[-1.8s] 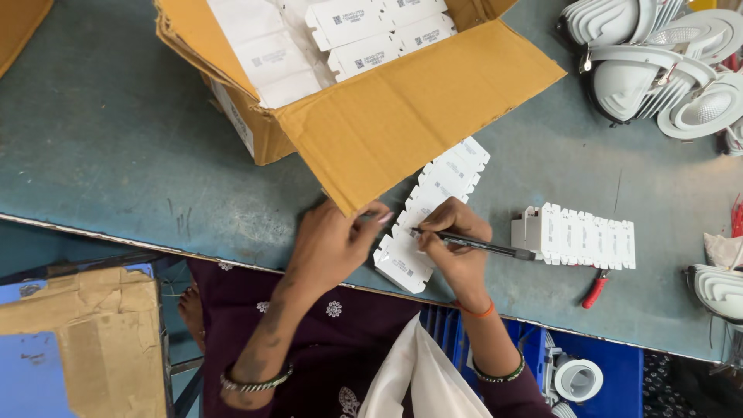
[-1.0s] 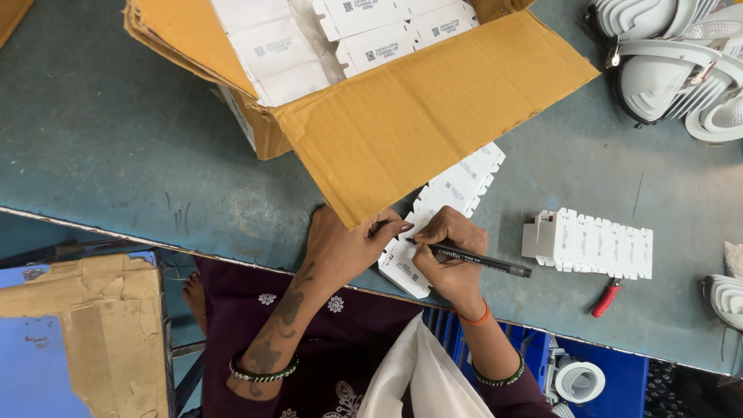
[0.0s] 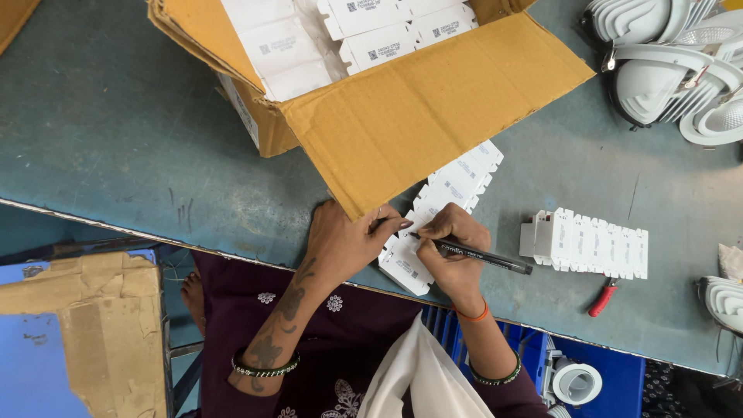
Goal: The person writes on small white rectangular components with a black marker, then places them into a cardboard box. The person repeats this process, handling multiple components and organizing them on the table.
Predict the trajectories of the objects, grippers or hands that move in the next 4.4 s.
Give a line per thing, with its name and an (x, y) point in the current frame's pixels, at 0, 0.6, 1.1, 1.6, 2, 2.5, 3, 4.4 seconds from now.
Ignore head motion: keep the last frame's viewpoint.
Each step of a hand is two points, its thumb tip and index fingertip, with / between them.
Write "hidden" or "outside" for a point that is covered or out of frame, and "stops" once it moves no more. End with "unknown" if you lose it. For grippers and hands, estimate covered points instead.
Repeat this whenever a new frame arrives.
black marker: (474, 253) (474, 258) (481, 262) (487, 259) (551, 260) (553, 226) (517, 218) (519, 231)
left hand: (406, 219)/(396, 221) (402, 227)/(388, 229) (404, 233)/(389, 235) (411, 230)/(397, 230) (449, 225)/(429, 226) (480, 202)/(461, 206) (453, 194)/(438, 199) (450, 205)/(433, 211)
right hand: (426, 236)/(433, 239) (423, 241)/(429, 244) (427, 245)/(433, 250) (434, 244)/(439, 245) (492, 248)/(494, 251) (497, 215)/(505, 217) (469, 206)/(478, 210) (471, 216)/(477, 218)

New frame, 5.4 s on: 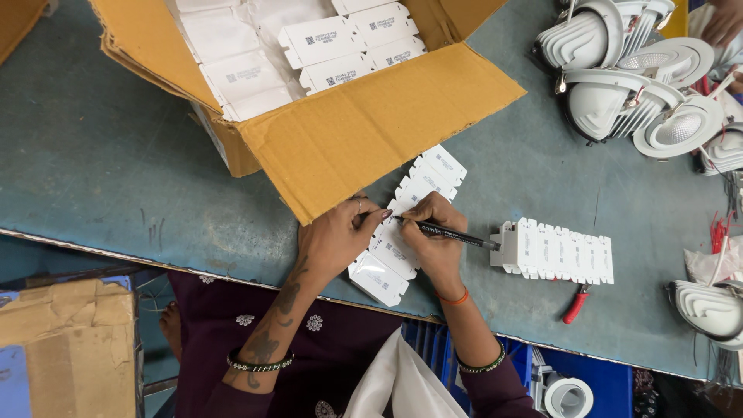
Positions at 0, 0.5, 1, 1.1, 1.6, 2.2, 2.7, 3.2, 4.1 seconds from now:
black marker: (448, 232) (507, 216) (489, 192) (484, 189) (476, 188) stops
left hand: (387, 212)/(376, 219) (428, 199)/(412, 204) (427, 173)/(413, 181) (422, 173)/(409, 180) (417, 172)/(405, 180) (415, 177)/(404, 184) stops
right hand: (408, 220)/(413, 223) (460, 208)/(463, 209) (446, 185)/(455, 186) (443, 185)/(450, 185) stops

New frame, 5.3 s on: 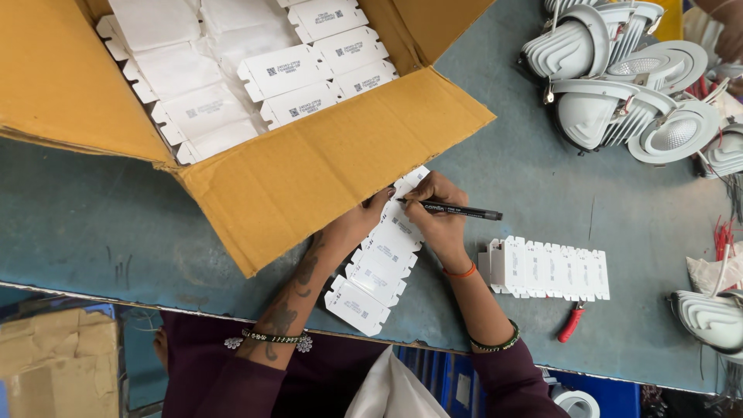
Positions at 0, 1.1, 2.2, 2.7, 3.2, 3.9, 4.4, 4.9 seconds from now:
black marker: (452, 208) (451, 211) (452, 210) (450, 209) (452, 209) (472, 186) stops
left hand: (391, 189)/(381, 180) (391, 193)/(381, 185) (389, 196)/(377, 190) (389, 197)/(376, 192) (388, 198)/(380, 199) (413, 173)/(402, 163) (414, 169)/(403, 158) (415, 170)/(408, 160)
right hand: (412, 203)/(417, 204) (411, 204)/(417, 207) (413, 200)/(417, 205) (413, 198)/(416, 202) (412, 200)/(419, 206) (434, 179)/(435, 183) stops

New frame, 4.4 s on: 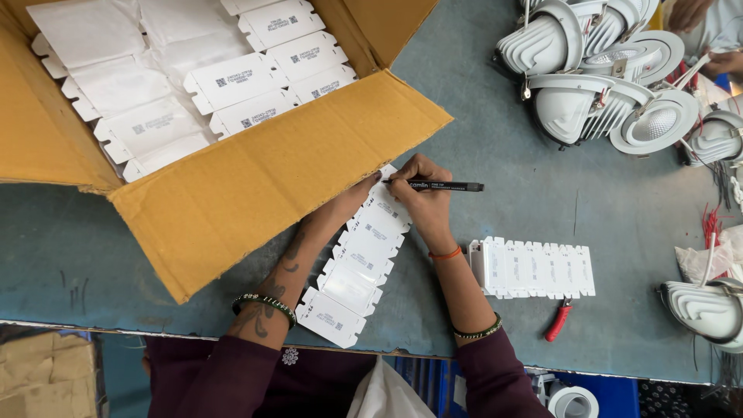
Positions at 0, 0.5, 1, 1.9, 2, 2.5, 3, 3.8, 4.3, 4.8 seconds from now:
black marker: (437, 185) (438, 185) (437, 184) (438, 184) (438, 184) (437, 183) (439, 184) (458, 207) (380, 286) (328, 335)
left hand: (380, 171)/(370, 160) (381, 172)/(374, 162) (381, 171)/(372, 161) (380, 175)/(369, 166) (380, 175)/(369, 166) (380, 174)/(369, 166) (381, 174)/(370, 167) (303, 223)/(302, 202) (227, 309)/(234, 277) (202, 363)/(209, 331)
right hand: (395, 178)/(400, 182) (398, 179)/(405, 184) (399, 178)/(404, 184) (400, 178)/(404, 183) (401, 177)/(406, 184) (401, 176)/(403, 180) (404, 177)/(408, 183) (424, 196)/(420, 184) (334, 305)/(326, 282) (273, 370)/(267, 351)

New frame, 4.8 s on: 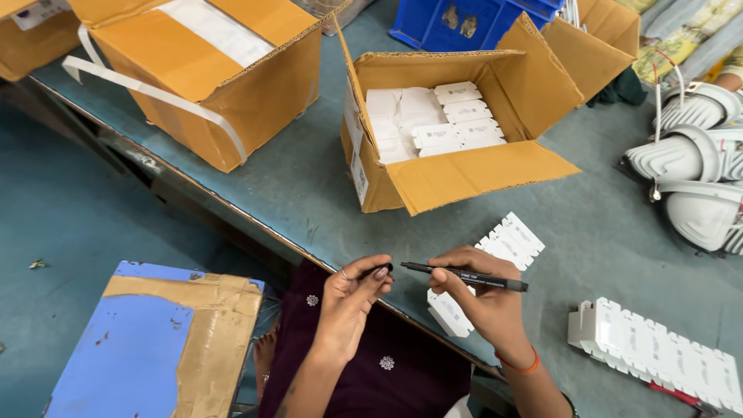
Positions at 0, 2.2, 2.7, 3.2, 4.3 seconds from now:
black marker: (467, 276) (413, 237) stops
row of white components: (488, 265) hidden (479, 255) (459, 271) (667, 346)
left hand: (382, 272)/(389, 257) (278, 303)/(269, 286) (435, 295)/(422, 258) (429, 352)/(406, 290) (624, 407)/(610, 324)

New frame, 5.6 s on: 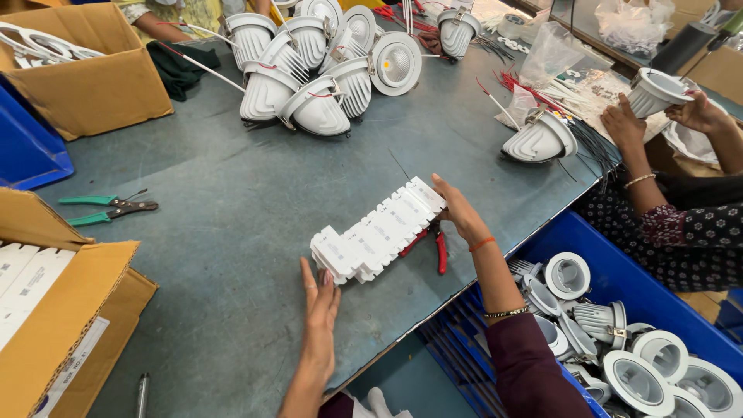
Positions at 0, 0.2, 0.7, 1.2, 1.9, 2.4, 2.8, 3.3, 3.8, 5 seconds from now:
row of white components: (381, 226) (379, 225) (378, 226) (384, 230) (383, 232) (379, 233) (373, 224) (371, 215) stops
stack of white components: (389, 242) (389, 242) (389, 242) (389, 242) (386, 245) (382, 248) (377, 239) (373, 230) stops
small bunch of white components: hidden hidden hidden hidden hidden hidden hidden (11, 316) (11, 316) outside
left hand: (327, 275)/(303, 260) (326, 269)/(309, 255) (296, 240)/(294, 229) (321, 248)/(318, 234) (314, 295)/(318, 284) (294, 295)/(324, 278) (285, 274)/(313, 264) (252, 341)/(254, 317) outside outside
right hand: (435, 177)/(423, 192) (432, 180)/(421, 195) (426, 261)/(423, 263) (404, 281)/(404, 274) (436, 174)/(420, 194) (434, 188)/(421, 196) (432, 185)/(419, 190) (420, 166)/(420, 158) outside outside

